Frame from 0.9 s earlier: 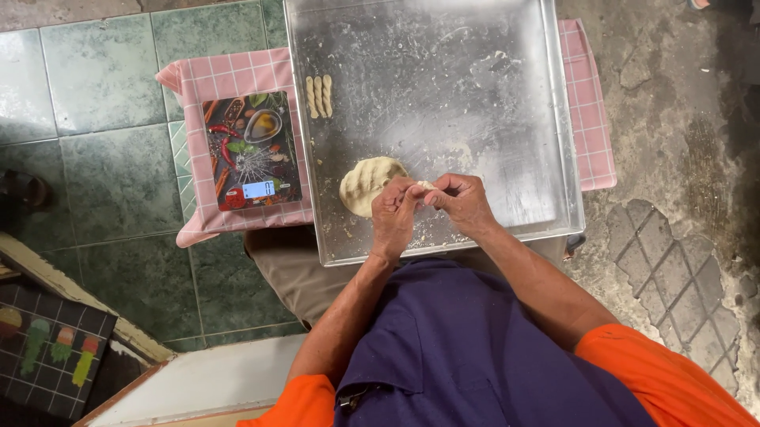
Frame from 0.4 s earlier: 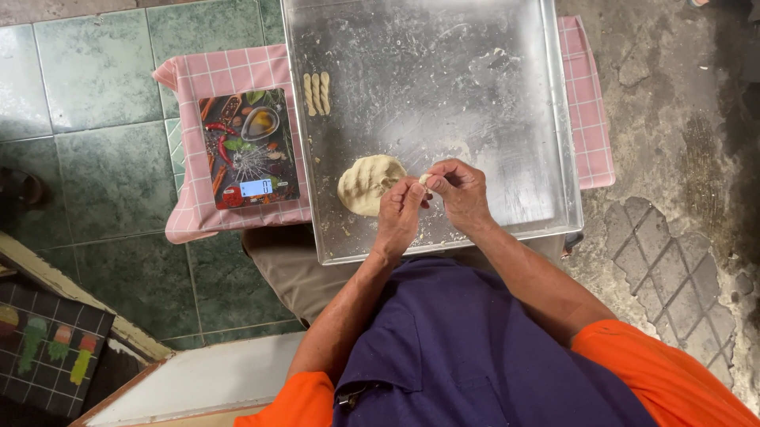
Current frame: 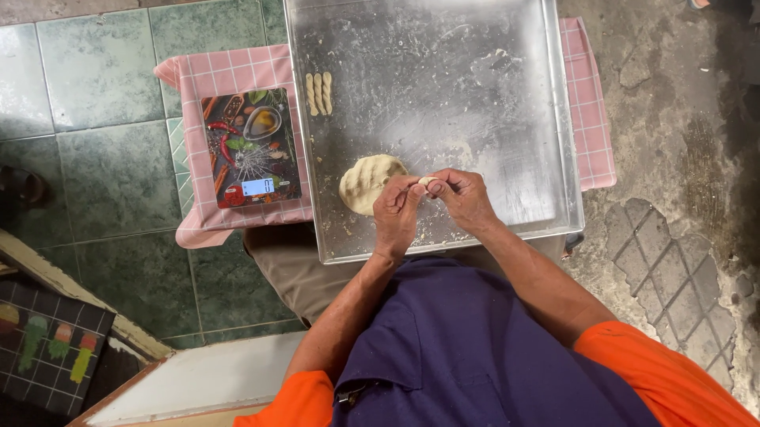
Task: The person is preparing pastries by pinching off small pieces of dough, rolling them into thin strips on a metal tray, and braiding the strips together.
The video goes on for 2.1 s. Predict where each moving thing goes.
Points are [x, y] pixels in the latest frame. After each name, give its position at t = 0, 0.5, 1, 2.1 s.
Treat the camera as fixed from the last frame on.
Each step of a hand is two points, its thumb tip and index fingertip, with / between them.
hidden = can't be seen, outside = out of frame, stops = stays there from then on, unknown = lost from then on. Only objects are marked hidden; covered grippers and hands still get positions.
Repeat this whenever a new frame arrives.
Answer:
right hand: [428, 183]/[425, 184] [427, 181]/[426, 171] [437, 167]/[429, 176] [428, 185]/[431, 170]

